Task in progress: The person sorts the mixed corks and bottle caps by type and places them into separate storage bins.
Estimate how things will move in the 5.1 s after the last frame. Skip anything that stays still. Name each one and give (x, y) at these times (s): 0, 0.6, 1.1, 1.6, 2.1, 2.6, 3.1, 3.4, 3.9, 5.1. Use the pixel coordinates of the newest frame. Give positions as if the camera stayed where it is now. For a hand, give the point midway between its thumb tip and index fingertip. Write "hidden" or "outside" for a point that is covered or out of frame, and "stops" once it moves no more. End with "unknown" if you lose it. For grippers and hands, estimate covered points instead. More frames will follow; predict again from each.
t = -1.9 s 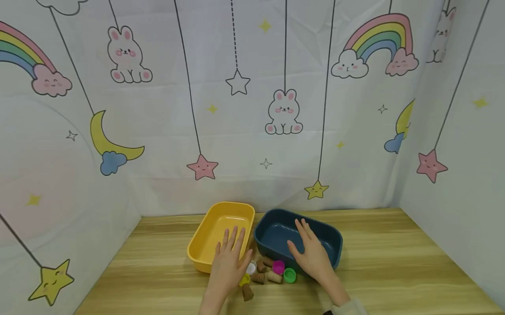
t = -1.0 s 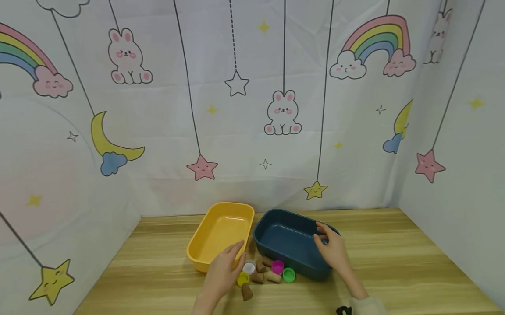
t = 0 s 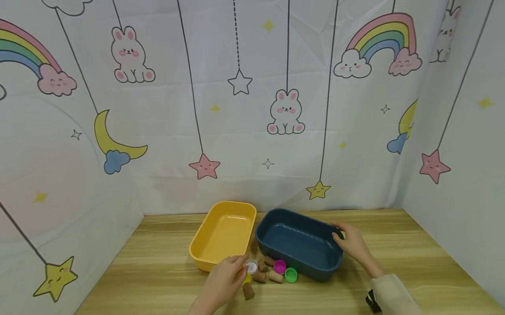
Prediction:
brown cork: (249, 291) (249, 291) (249, 291) (249, 291) hidden hidden hidden hidden (252, 284) (227, 234)
left hand: (245, 260) (248, 269) (246, 272) (247, 284) (248, 286) (245, 293) (244, 300) (247, 296) (249, 284) (225, 234)
right hand: (326, 227) (325, 229) (322, 231) stops

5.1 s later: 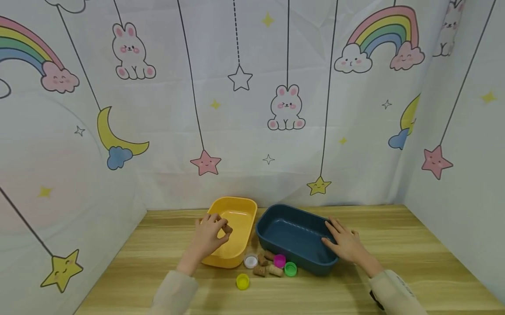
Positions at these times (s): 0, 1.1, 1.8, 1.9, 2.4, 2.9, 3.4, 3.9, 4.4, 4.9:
brown cork: (227, 229) (223, 224) (219, 242) stops
left hand: (226, 229) (222, 223) (222, 226) (222, 227) (228, 236) (233, 254) (237, 275) (241, 283) stops

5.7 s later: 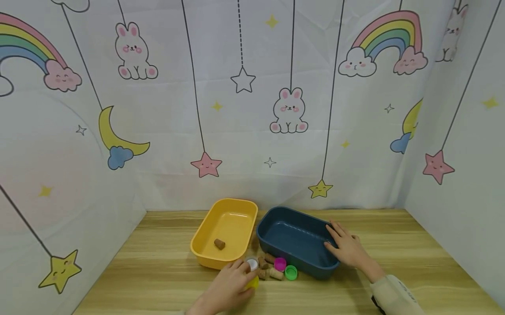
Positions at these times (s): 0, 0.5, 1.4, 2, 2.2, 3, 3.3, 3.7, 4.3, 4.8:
yellow bottle cap: (252, 282) (260, 275) (275, 244) (279, 233) (282, 230) (285, 226) (281, 243) stops
left hand: (252, 279) (259, 272) (273, 242) (278, 230) (281, 228) (283, 222) (282, 221) (278, 225) (271, 229) (272, 239)

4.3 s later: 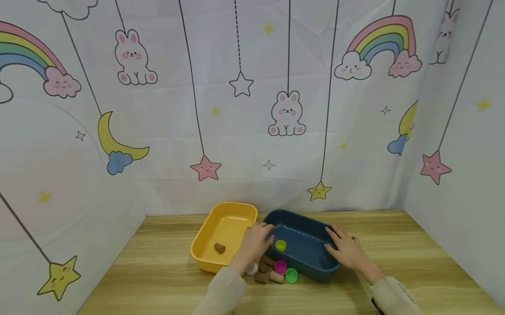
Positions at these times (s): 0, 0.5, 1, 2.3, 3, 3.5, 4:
left hand: (271, 231) (272, 242) (274, 252) (263, 272) stops

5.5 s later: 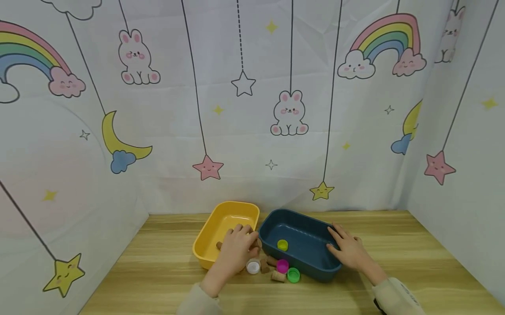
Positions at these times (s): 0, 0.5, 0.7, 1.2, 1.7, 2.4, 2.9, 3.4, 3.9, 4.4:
brown cork: (255, 248) (235, 231) (231, 232) (229, 232) (230, 249) stops
left hand: (253, 245) (231, 233) (226, 232) (224, 232) (225, 233) (234, 235) (251, 241) (266, 251) (272, 264) (270, 269)

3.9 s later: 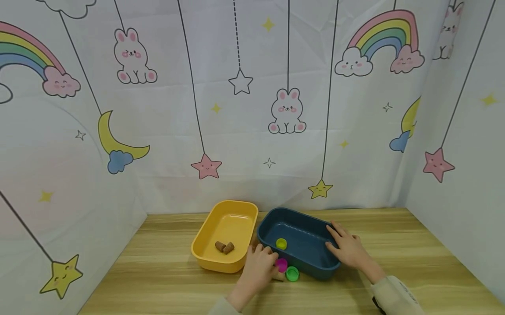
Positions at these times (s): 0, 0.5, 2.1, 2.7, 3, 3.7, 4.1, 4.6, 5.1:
magenta bottle cap: (282, 265) (282, 265) (282, 265) (283, 265) (283, 265) (279, 263) (275, 255) (278, 239) (291, 236)
left hand: (271, 263) (269, 268) (273, 269) (276, 264) (276, 264) (273, 262) (270, 253) (273, 238) (286, 235)

